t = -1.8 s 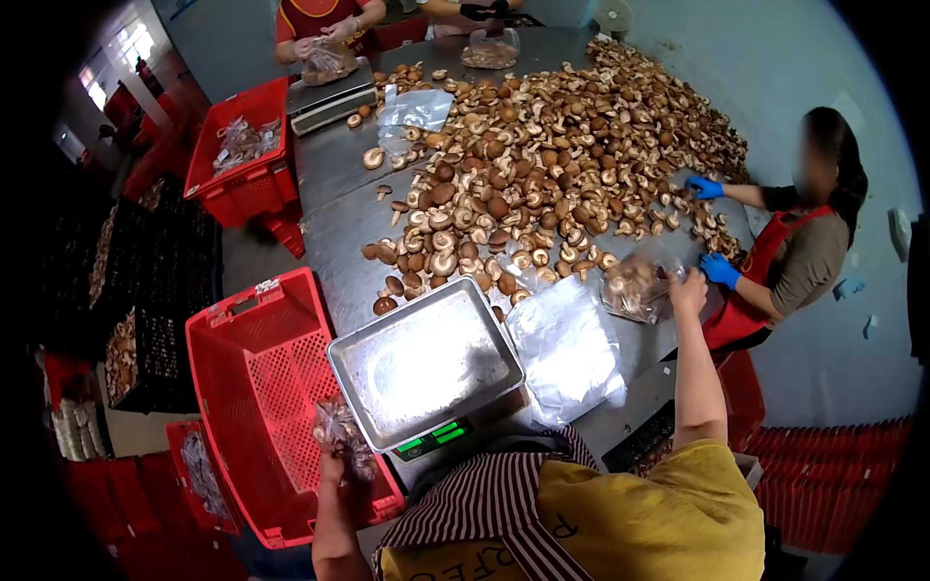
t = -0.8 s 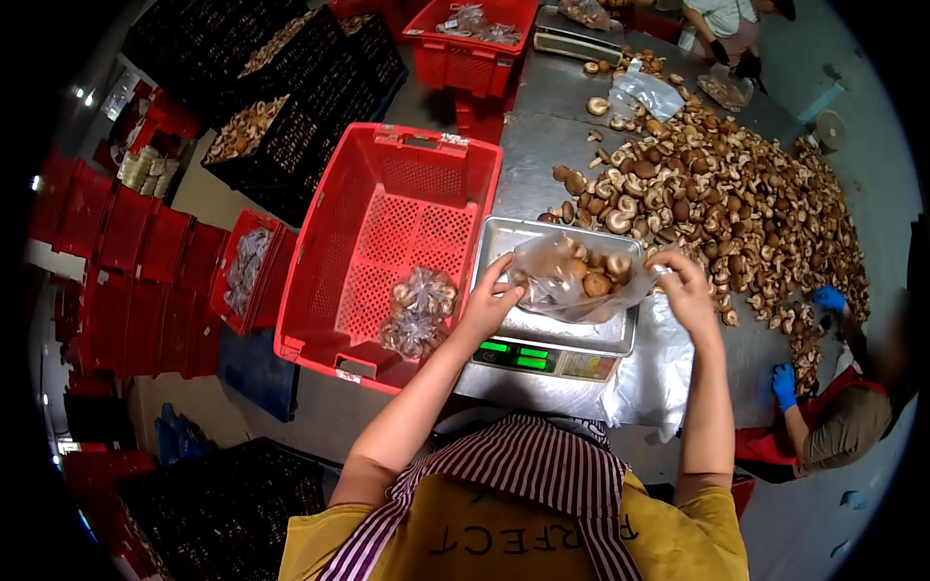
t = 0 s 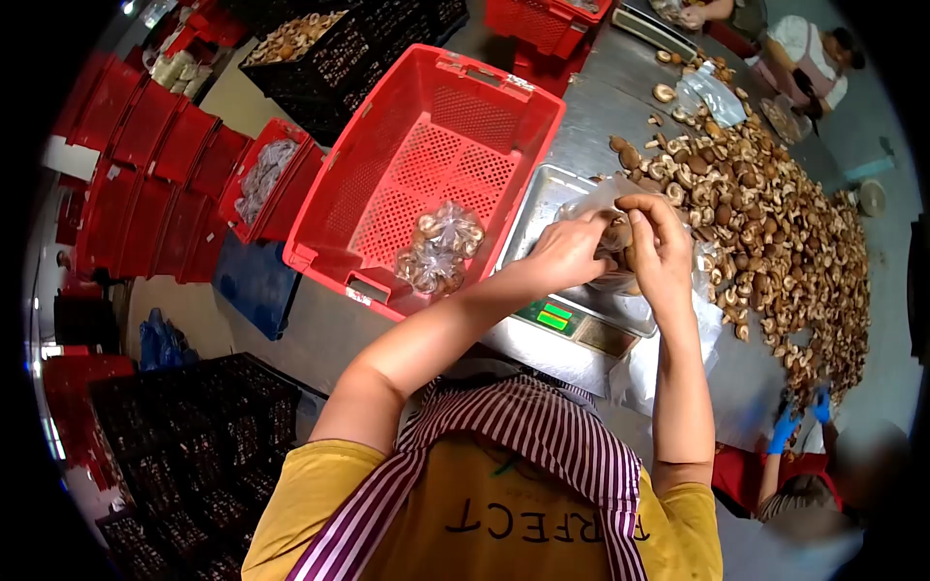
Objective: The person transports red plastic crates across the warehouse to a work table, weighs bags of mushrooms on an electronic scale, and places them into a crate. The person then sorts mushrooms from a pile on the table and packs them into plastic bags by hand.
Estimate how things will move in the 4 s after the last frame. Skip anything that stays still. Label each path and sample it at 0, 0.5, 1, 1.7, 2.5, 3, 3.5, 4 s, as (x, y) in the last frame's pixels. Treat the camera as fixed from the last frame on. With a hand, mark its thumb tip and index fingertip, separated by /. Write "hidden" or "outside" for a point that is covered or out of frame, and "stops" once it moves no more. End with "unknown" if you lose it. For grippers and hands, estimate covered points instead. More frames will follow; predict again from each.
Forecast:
clear bag of mushrooms: (613, 240) (612, 251) (607, 248) (619, 257) (613, 259) (612, 260) (624, 256) (619, 272)
left hand: (604, 258)/(604, 221) (582, 231)/(588, 227) (580, 227)/(589, 213) (583, 229)/(589, 215) (579, 235)/(571, 208) (580, 240)/(571, 213) (603, 231)/(590, 218) (629, 251)/(634, 260)
right hand: (641, 219)/(633, 210) (642, 265)/(649, 247) (621, 247)/(621, 213) (647, 250)/(641, 240) (749, 272)/(744, 264) (746, 270)/(748, 258) (690, 276)/(696, 273) (670, 265)/(655, 253)

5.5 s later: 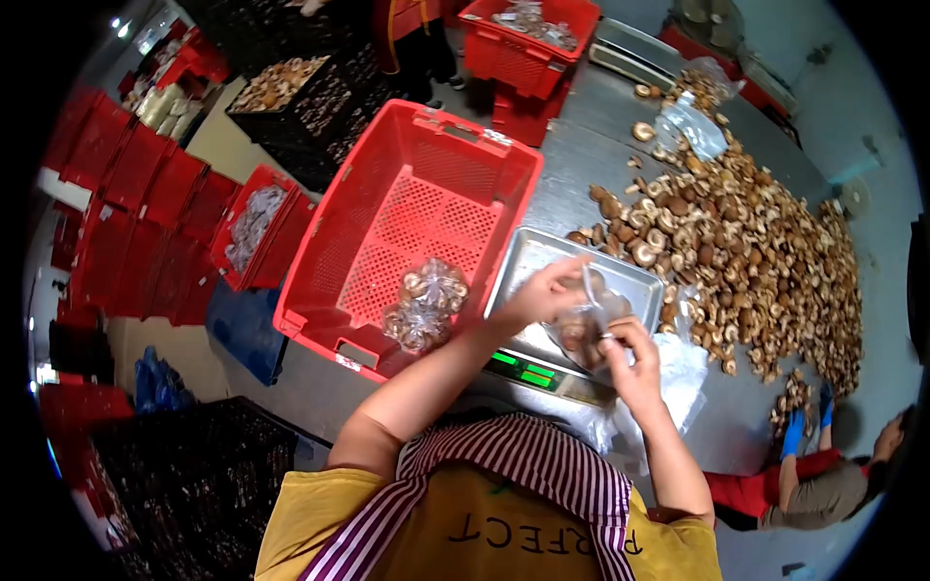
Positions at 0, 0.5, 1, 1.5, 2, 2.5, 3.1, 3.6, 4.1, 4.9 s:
clear bag of mushrooms: (589, 325) (451, 240) (444, 253) (484, 263) (484, 263) (484, 263) (484, 263) hidden hidden hidden
clear plastic bag: hidden hidden hidden (672, 388) (688, 390) (733, 402) (735, 411) (747, 401) (755, 419) (738, 405)
left hand: (579, 291)/(589, 259) (426, 224)/(435, 219) (434, 264)/(439, 258) (497, 257)/(504, 247) (652, 432)/(663, 421) (730, 394)/(727, 396) (743, 391)/(738, 394) (744, 384)/(736, 396) (752, 397)/(758, 387) (731, 375)/(736, 381)
right hand: (601, 347)/(603, 341) (675, 274)/(675, 260) (682, 399)/(680, 400) (657, 418)/(660, 417) (720, 400)/(719, 400) (751, 390)/(750, 392) (740, 401)/(740, 395) (767, 395)/(764, 395) (776, 402)/(774, 400) (763, 418)/(759, 410)

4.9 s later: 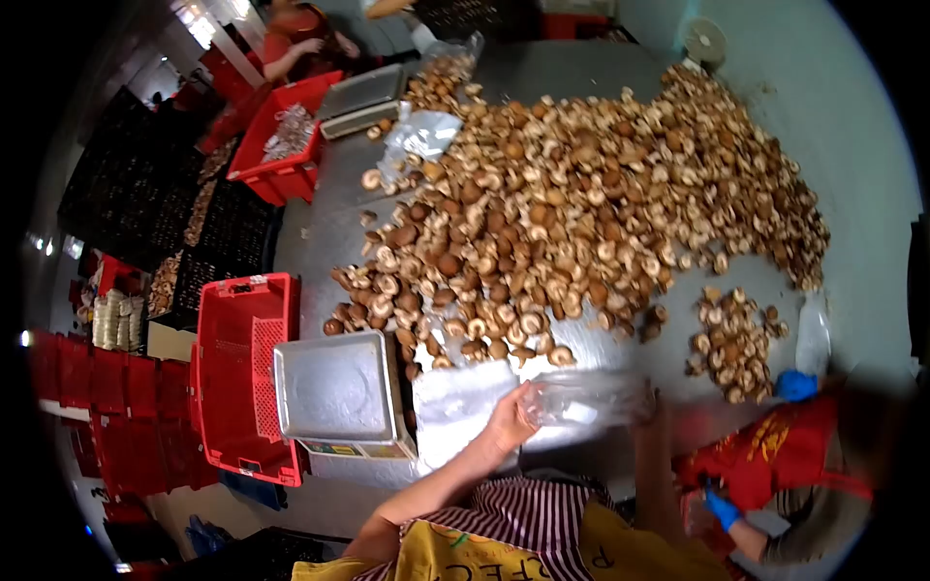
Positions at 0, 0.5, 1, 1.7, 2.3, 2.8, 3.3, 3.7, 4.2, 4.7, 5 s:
clear plastic bag: (581, 401) (561, 373) (605, 321) (562, 316) (556, 340) (561, 366) (559, 385) (552, 390) stops
small handful of mushrooms: hidden hidden hidden hidden hidden hidden hidden hidden (616, 352) (574, 333) (600, 357)
left hand: (524, 383)/(543, 382) (516, 330)/(536, 335) (553, 289)/(579, 297) (502, 270)/(518, 290) (526, 343)/(528, 346) (519, 396)/(524, 371) (511, 420)/(519, 389) (509, 417)/(519, 388) (510, 407)/(516, 387) (503, 403)/(509, 388) (499, 398)/(505, 386)
right hand: (659, 387)/(646, 382) (612, 351)/(601, 348) (663, 277)/(645, 278) (579, 245)/(581, 254) (600, 322)/(595, 310) (616, 360)/(605, 348) (616, 382)/(615, 367) (591, 387)/(584, 369) (631, 330)/(614, 334) (564, 331)/(572, 326) (594, 334)/(594, 339)

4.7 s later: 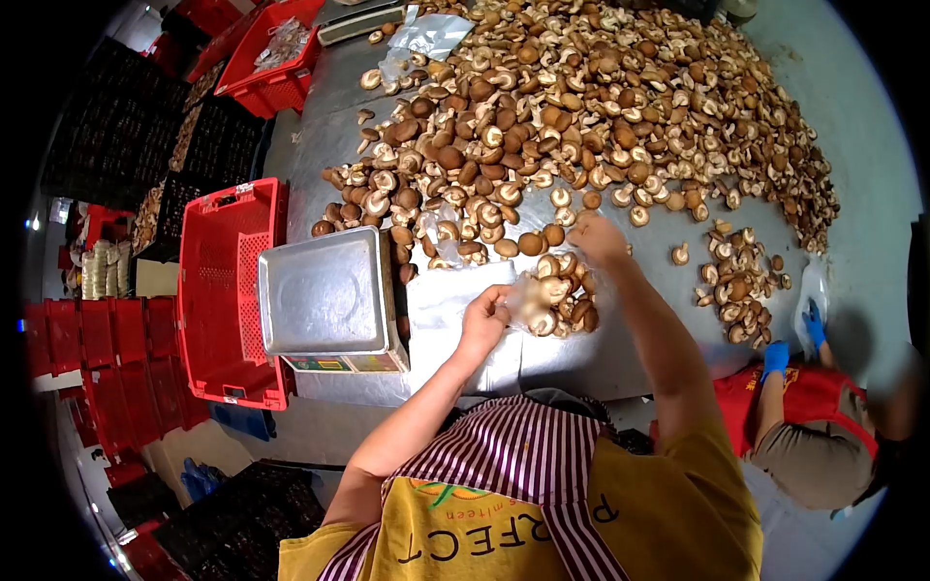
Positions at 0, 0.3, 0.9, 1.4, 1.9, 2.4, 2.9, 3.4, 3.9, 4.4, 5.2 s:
clear plastic bag: (555, 296) (557, 298) (569, 302) (569, 302) (561, 315) (559, 308) (557, 307) (559, 305) (555, 302) (537, 313) (289, 305)
small handful of mushrooms: (584, 241) (619, 262) (660, 344) hidden hidden hidden hidden hidden hidden hidden hidden
round brown mushroom: (552, 234) (552, 234) (552, 234) (552, 234) (555, 236) (553, 234) (580, 242) hidden hidden hidden hidden
left hand: (507, 309)/(515, 292) (503, 304)/(511, 290) (513, 304)/(525, 286) (518, 303)/(532, 289) (525, 347)/(539, 336) (523, 345)/(538, 332) (514, 328)/(527, 315) (512, 318)/(523, 307) (475, 297)/(484, 288) (467, 304)/(477, 294) (235, 318)/(233, 299)
right hand: (574, 238)/(582, 234) (614, 236)/(612, 243) (661, 333)/(658, 331) (659, 477)/(663, 482) (569, 255)/(567, 243) (558, 228)/(551, 238) (595, 239)/(581, 249) (602, 296)/(614, 281) (639, 292)/(627, 298) (596, 307)/(585, 303) (323, 281)/(318, 284)

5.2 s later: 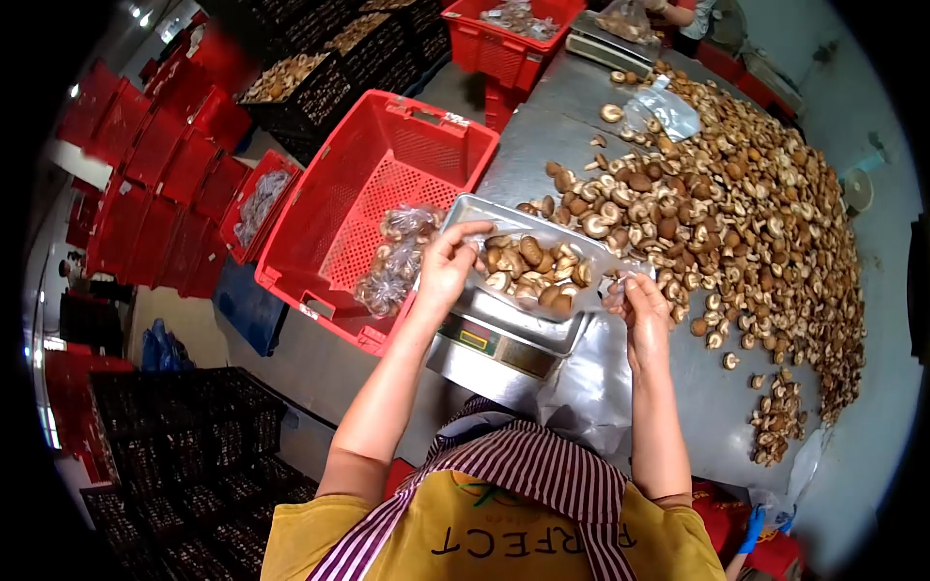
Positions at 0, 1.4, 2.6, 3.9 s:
clear plastic bag: (535, 272) (528, 256) (516, 265) (534, 268)
left hand: (477, 247)/(488, 227) (473, 241)/(474, 244) (461, 255)/(463, 250) (456, 279)/(459, 261)
right hand: (633, 281)/(623, 279) (555, 265)/(557, 252) (594, 241)/(595, 222) (617, 348)/(608, 355)

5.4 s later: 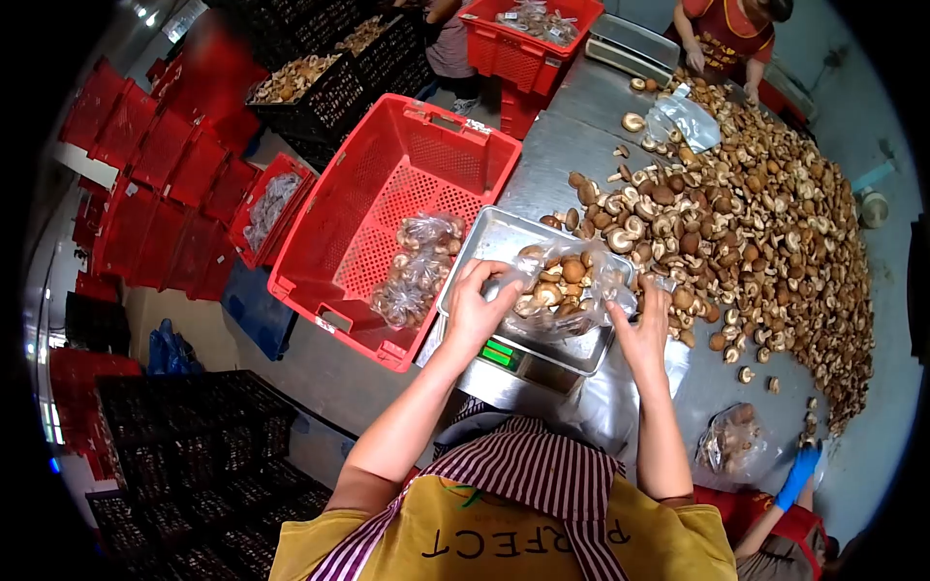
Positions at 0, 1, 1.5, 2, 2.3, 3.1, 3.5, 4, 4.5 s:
brown-capped mushroom: (573, 270) (556, 259) (570, 265) (580, 277) (585, 282) hidden hidden hidden hidden
left hand: (515, 286)/(502, 273) (524, 268)/(524, 274) (520, 271)/(521, 275) (522, 276)/(524, 279) (518, 277)/(521, 279) (524, 275)/(526, 278) (524, 275)/(523, 273) (531, 266)/(522, 267) (513, 238)/(516, 245)
right hand: (621, 302)/(643, 278) (567, 252)/(559, 238) (580, 260)/(573, 257) (590, 269)/(576, 265) (598, 274)/(581, 267) (605, 270)/(595, 249) (648, 283)/(662, 260) (618, 278)/(623, 287) (672, 269)/(656, 272)

